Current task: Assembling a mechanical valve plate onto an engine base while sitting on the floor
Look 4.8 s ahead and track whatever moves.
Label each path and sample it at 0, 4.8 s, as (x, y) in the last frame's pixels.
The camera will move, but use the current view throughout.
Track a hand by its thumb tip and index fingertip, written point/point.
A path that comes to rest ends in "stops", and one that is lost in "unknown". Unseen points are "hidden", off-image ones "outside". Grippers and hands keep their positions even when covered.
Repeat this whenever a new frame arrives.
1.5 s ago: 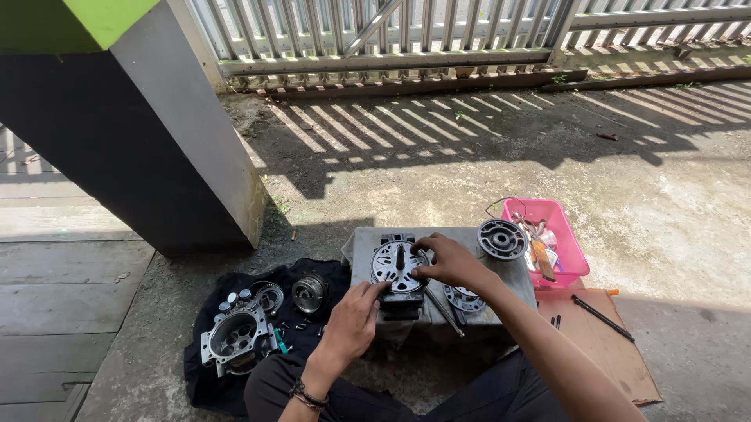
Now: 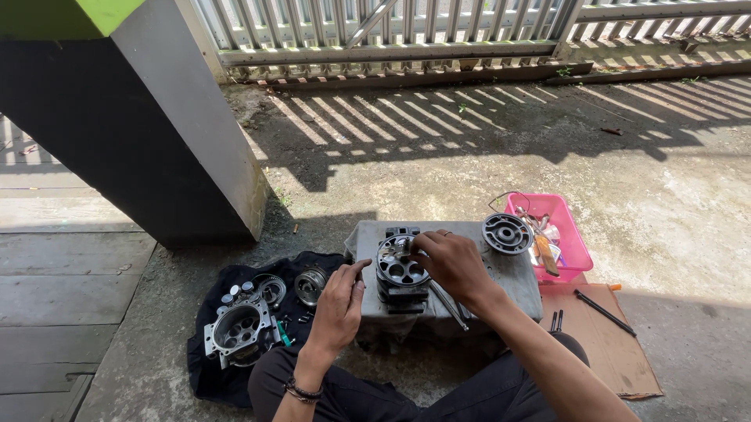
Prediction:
thin perforated metal valve plate: (405, 250) (462, 248)
right hand: (413, 257)/(417, 249) (463, 257)/(466, 260)

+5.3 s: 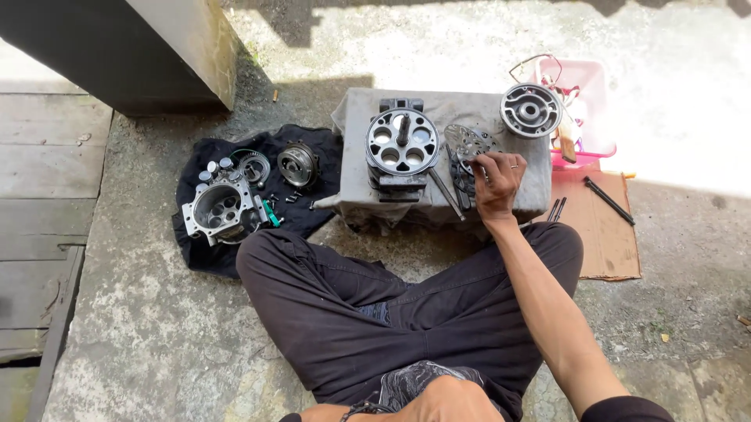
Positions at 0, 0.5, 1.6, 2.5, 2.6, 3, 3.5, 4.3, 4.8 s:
thin perforated metal valve plate: (469, 145) (480, 122) (400, 137) (400, 152) stops
right hand: (471, 154)/(474, 161) (488, 140)/(493, 148) (424, 158)/(423, 161) (427, 153)/(431, 130) (428, 156)/(433, 129) (432, 159)/(429, 155) (435, 161)/(433, 169) (436, 164)/(438, 162) (436, 155)/(439, 152)

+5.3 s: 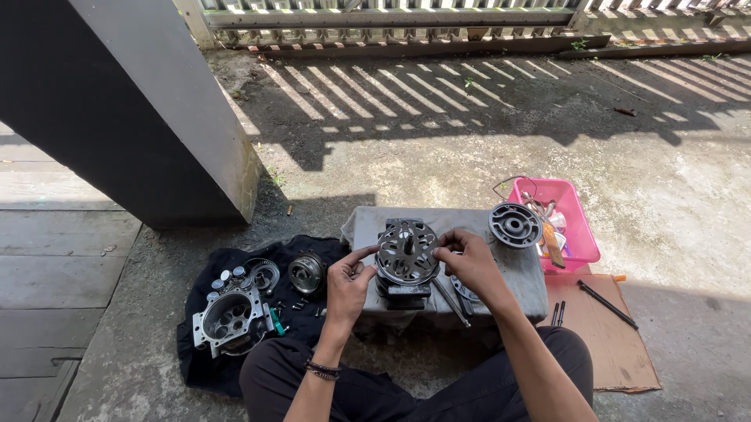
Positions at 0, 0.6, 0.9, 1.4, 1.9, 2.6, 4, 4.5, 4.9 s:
thin perforated metal valve plate: (407, 251) (409, 239) (411, 238) (407, 242) (408, 249) (434, 219) (465, 264) stops
left hand: (373, 267)/(378, 248) (381, 252)/(382, 251) (385, 257)/(387, 258) (378, 259)/(385, 266) (371, 258)/(379, 255) (361, 245)/(360, 236) (380, 259)/(380, 249) (377, 258)/(388, 250) (375, 257)/(392, 242)
right hand: (438, 251)/(437, 247) (443, 232)/(436, 225) (437, 232)/(432, 215) (427, 227)/(423, 212) (424, 229)/(416, 218) (451, 210)/(447, 195) (479, 251)/(476, 239) stops

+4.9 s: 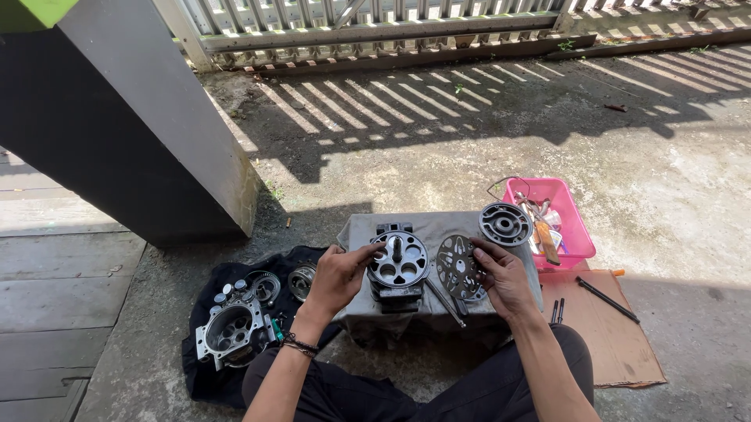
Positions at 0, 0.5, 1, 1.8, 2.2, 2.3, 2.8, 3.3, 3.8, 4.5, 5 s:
thin perforated metal valve plate: (461, 266) (460, 268) (443, 248) (493, 235) (460, 255) (460, 251) (455, 246) stops
L-shaped metal socket wrench: (446, 304) (446, 304) (446, 304) (446, 304) (446, 304) (446, 304) (446, 304) (439, 288) (438, 288) (463, 237) (412, 271)
left hand: (369, 258)/(385, 243) (371, 256)/(373, 256) stops
right hand: (476, 252)/(473, 240) (476, 253)/(474, 242) (463, 234)/(461, 223) (520, 233)/(522, 225) (477, 251)/(485, 240) (470, 250)/(477, 239) (459, 287)/(464, 275) (448, 300)/(451, 294) (443, 297)/(453, 286) (480, 269)/(473, 273) (443, 295)/(444, 302)

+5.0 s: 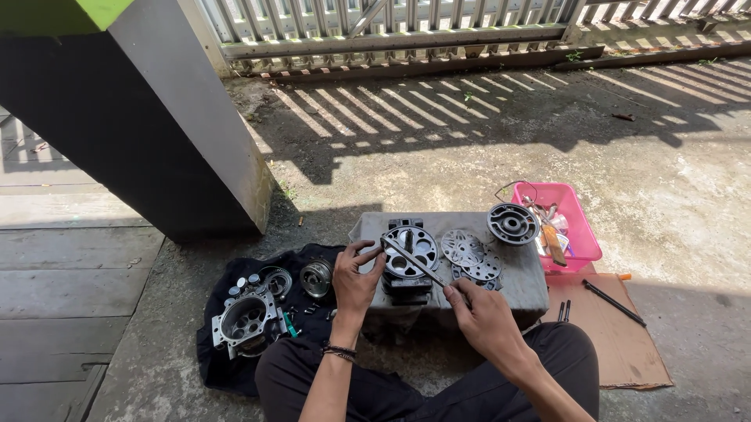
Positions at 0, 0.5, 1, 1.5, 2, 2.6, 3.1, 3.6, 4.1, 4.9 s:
L-shaped metal socket wrench: (420, 265) (421, 256) (415, 260) (415, 261) (413, 268) (417, 258) (415, 261) (413, 263) (487, 237) (456, 258)
right hand: (449, 290)/(451, 298) (454, 287)/(456, 296) (451, 289)/(457, 299) (448, 292)/(452, 302) (446, 297)/(450, 305) (449, 293)/(451, 300) (448, 296)/(450, 303) (447, 295)/(450, 304) (506, 280)/(498, 285) (468, 277)/(463, 287)

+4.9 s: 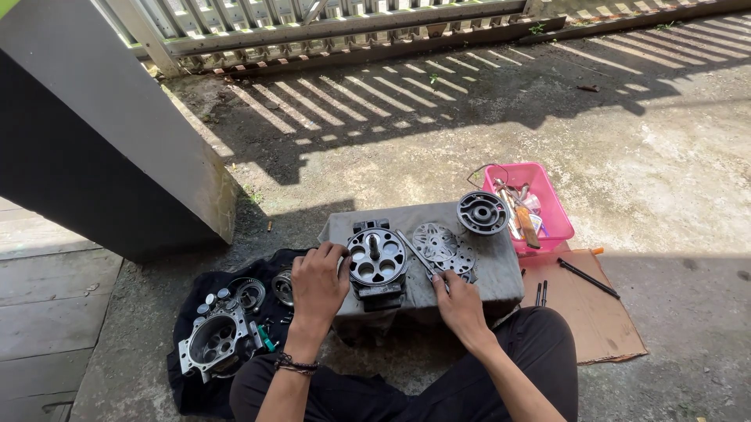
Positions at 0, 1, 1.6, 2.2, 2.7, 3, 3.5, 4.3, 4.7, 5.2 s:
thin perforated metal valve plate: (435, 243) (435, 243) (429, 241) (425, 232) (407, 229) (399, 237) (366, 246) (368, 234) (369, 238) (374, 248)
L-shaped metal socket wrench: (422, 260) (416, 291) (418, 306) stops
left hand: (349, 259)/(345, 257) (345, 264)/(348, 248) (346, 264)/(347, 249) (345, 264)/(345, 250) (340, 260)/(339, 244) (331, 268)/(334, 255) (341, 258)/(344, 250) (344, 248)/(348, 248) (345, 248)/(350, 248) (351, 261)/(354, 261)
right hand: (439, 276)/(436, 286) (426, 307)/(428, 295) (418, 249)/(444, 226) (409, 250)/(439, 210) (384, 262)/(422, 195) (374, 270)/(412, 202) (392, 245)/(393, 213) (397, 228)/(394, 219) (397, 236)/(394, 225) (400, 243)/(399, 231)

